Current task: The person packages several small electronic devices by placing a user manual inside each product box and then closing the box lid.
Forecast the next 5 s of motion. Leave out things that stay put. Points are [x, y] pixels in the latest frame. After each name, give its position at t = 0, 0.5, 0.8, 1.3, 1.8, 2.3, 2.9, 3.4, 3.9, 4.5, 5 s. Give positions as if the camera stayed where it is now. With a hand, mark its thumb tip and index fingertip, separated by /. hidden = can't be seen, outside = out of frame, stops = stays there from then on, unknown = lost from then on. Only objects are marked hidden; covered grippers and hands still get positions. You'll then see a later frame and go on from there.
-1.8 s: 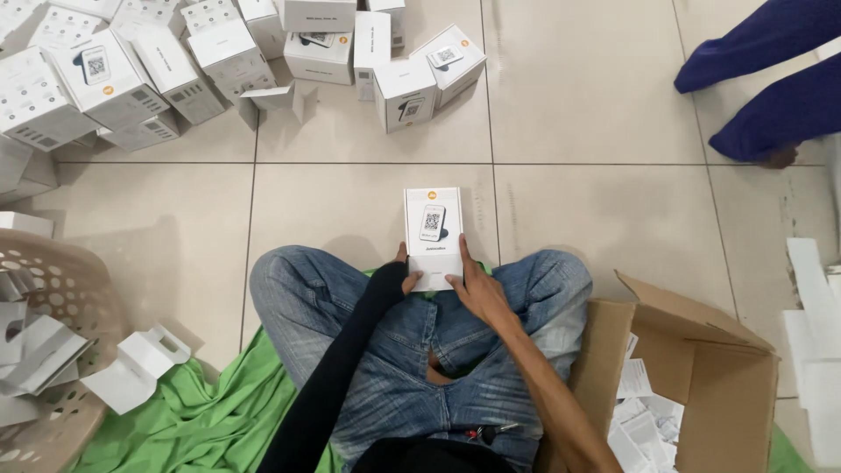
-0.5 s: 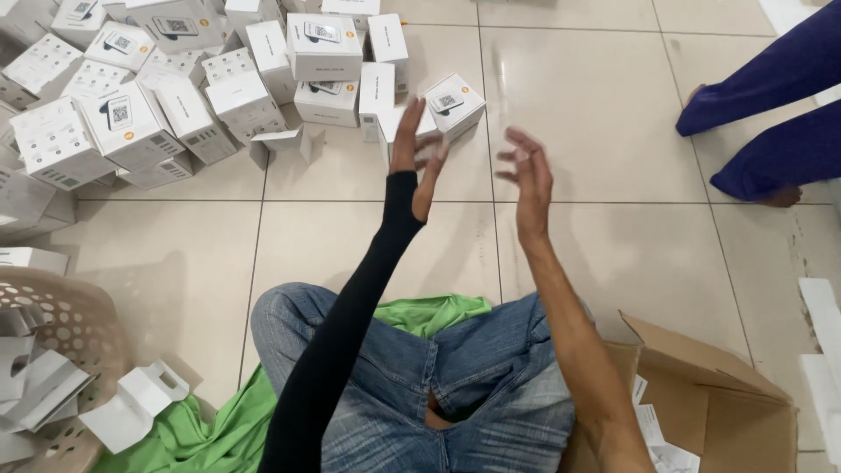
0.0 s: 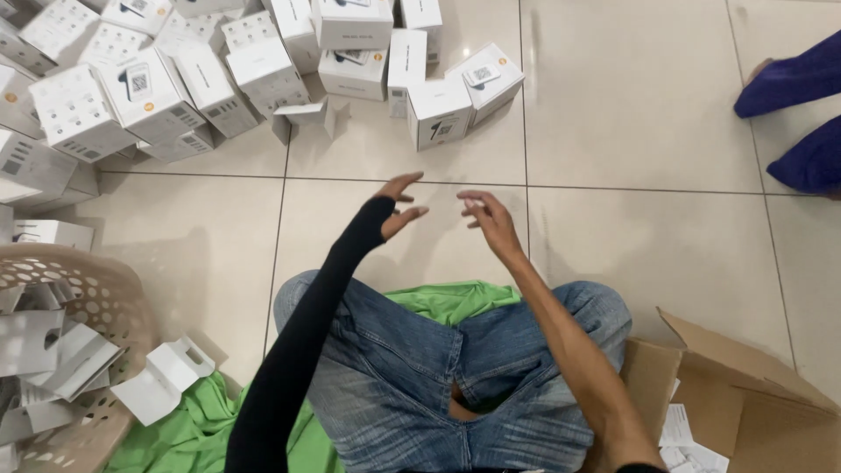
white product box: [439, 113] [443, 134] [460, 228] [442, 281] [439, 277] [446, 248] stops
user manuals with round logo: hidden hidden hidden hidden hidden hidden [604, 418] [634, 441] [639, 413] [654, 426] [663, 471]
left hand: [425, 208]/[419, 168] [440, 162]/[413, 116] [444, 253]/[422, 242] [443, 299]/[443, 279] [432, 314]/[431, 269] [616, 384]/[674, 374] [599, 412]/[606, 413] [643, 430]/[658, 432] [645, 406]/[666, 399] [648, 425]/[664, 418] outside/[674, 455]
right hand: [469, 200]/[462, 193] [455, 153]/[475, 125] [475, 244]/[502, 231] [480, 274]/[486, 254] [468, 334]/[472, 302] outside outside outside [627, 453]/[668, 450] outside outside

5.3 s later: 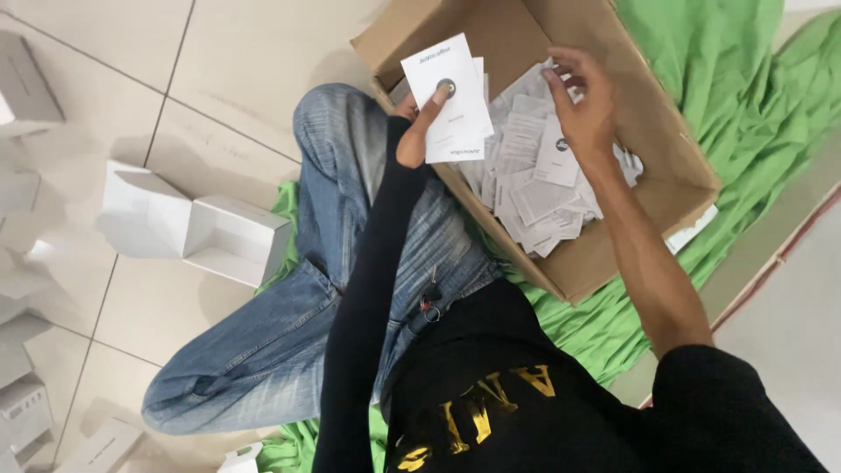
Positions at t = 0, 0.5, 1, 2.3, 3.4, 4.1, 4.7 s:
user manuals with round logo: [448, 100] [295, 198] [291, 232] [221, 407] hidden hidden hidden
white cardboard insert with slot: [240, 460] [240, 460] [240, 460] outside [282, 263] [287, 242] [284, 237]
left hand: [444, 95]/[449, 82] [286, 204]/[264, 191] [278, 230]/[267, 229] outside [228, 320]/[201, 313] [249, 268]/[240, 263] [241, 263]/[231, 254]
right hand: [544, 79]/[549, 54] [295, 216]/[269, 174] [278, 252]/[250, 234] outside [233, 287]/[216, 280] [251, 252]/[228, 257] [250, 240]/[233, 246]

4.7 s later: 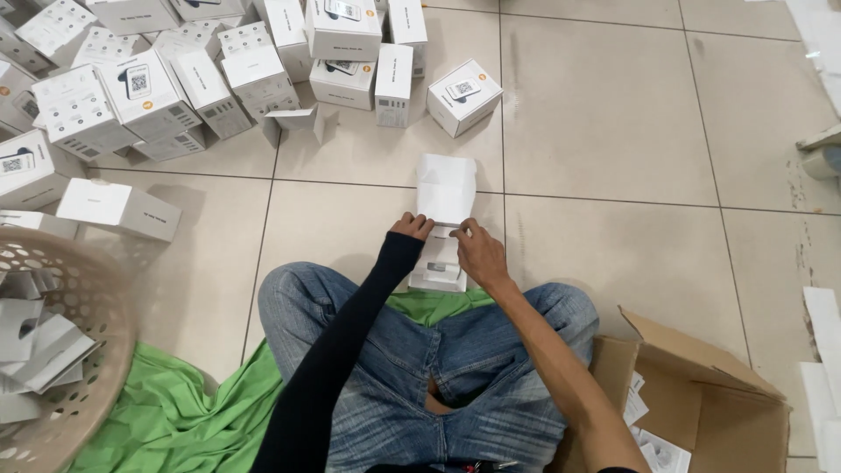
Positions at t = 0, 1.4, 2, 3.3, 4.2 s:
white cardboard insert with slot: [438, 258] [335, 285] [335, 285] hidden hidden
white cardboard insert with round holes: hidden hidden outside [487, 234] [474, 231]
left hand: [422, 235]/[429, 226] outside outside [460, 249]/[459, 211] [453, 251]/[450, 203]
right hand: [459, 246]/[451, 234] [119, 434]/[88, 434] outside/[52, 452] [508, 255]/[511, 208] [493, 256]/[496, 211]

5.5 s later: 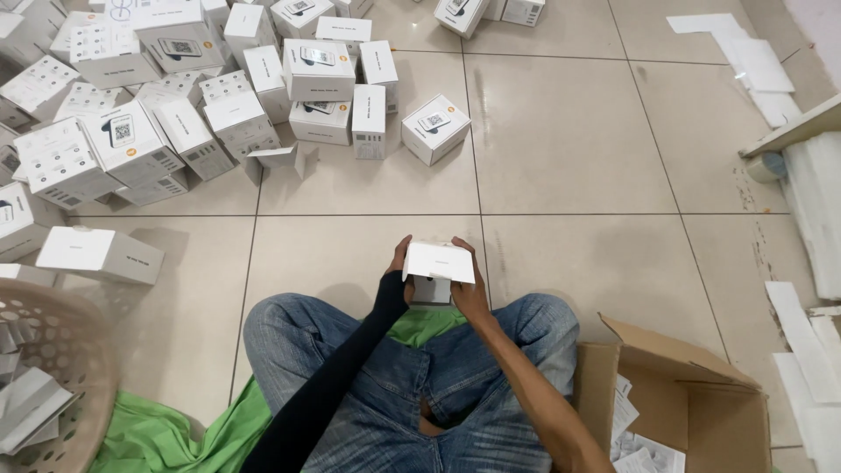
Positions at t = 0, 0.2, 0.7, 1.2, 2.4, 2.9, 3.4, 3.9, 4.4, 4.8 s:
white product box: [438, 269] [439, 267] [435, 282] [442, 286] [435, 282] [434, 287] [433, 258] [438, 256] hidden hidden
left hand: [407, 267]/[407, 231] [409, 264]/[406, 230] [379, 296]/[423, 248] [432, 326]/[412, 287] [417, 304]/[409, 299] [419, 306]/[410, 301] [415, 278]/[403, 280] [417, 278]/[401, 238] [464, 126]/[425, 75] [375, 251]/[364, 196]
right hand: [457, 272]/[452, 237] [458, 271]/[452, 235] [482, 281]/[451, 253] [459, 313]/[476, 279] [454, 309]/[468, 275] [457, 314]/[468, 279] [453, 286]/[466, 259] [473, 260]/[468, 251] [528, 129]/[533, 107] [428, 234]/[426, 219]

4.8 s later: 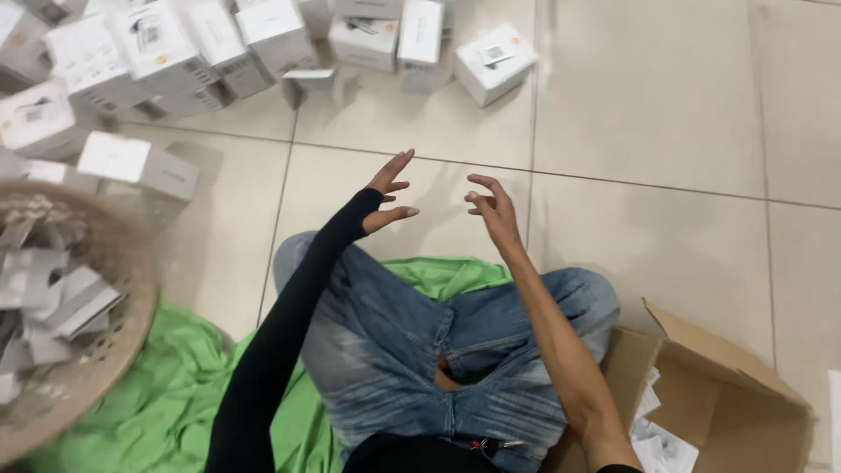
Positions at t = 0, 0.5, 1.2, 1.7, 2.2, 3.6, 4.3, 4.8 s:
white product box: [138, 164] [112, 143] [405, 186] [478, 244] [472, 258] [411, 223] stops
user manuals with QR code: hidden hidden hidden hidden hidden [681, 436] outside outside
single leaflet with QR code: hidden hidden hidden hidden hidden hidden [647, 409] [630, 383]
left hand: [411, 208]/[404, 146] [194, 141]/[120, 110] [378, 185]/[376, 146] [469, 278]/[495, 239] [463, 269]/[469, 257] [709, 443]/[746, 419] [720, 430]/[711, 429] [709, 469]/[714, 452]
right hand: [472, 192]/[471, 175] [253, 202]/[249, 186] [439, 202]/[451, 176] [517, 252]/[509, 236] [502, 263]/[495, 247] [651, 436]/[653, 437] outside outside

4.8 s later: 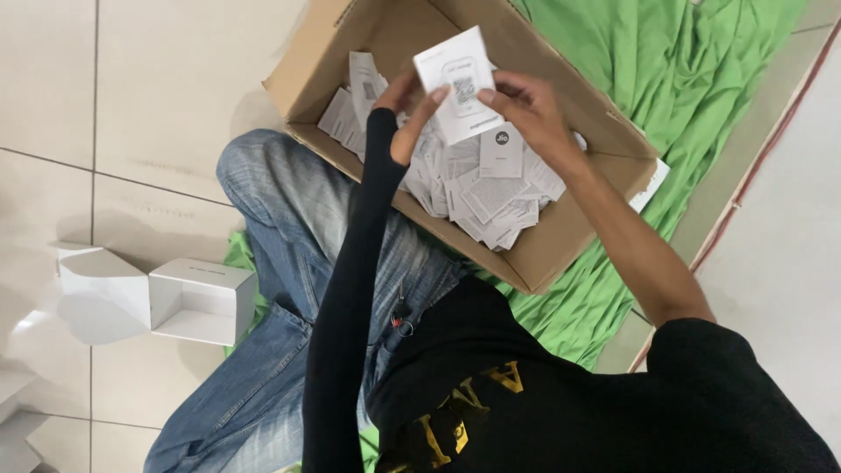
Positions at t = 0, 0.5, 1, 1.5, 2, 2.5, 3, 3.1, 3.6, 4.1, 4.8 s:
user manuals with QR code: [459, 85] [473, 152] [345, 177] [235, 334] [246, 355] [246, 355] [246, 355] [246, 355] [246, 355] hidden hidden
white cardboard insert with slot: hidden hidden hidden hidden hidden hidden outside outside outside [235, 401] [201, 401]
left hand: [431, 93]/[419, 71] [471, 152]/[463, 133] [326, 183]/[318, 166] [230, 333]/[206, 331] outside outside outside outside outside [232, 392]/[211, 394] outside
right hand: [487, 93]/[482, 79] [499, 121]/[492, 113] [393, 148]/[380, 116] [228, 336]/[192, 308] [160, 434]/[110, 436] outside outside outside [258, 472]/[241, 464] [218, 379]/[195, 390] outside

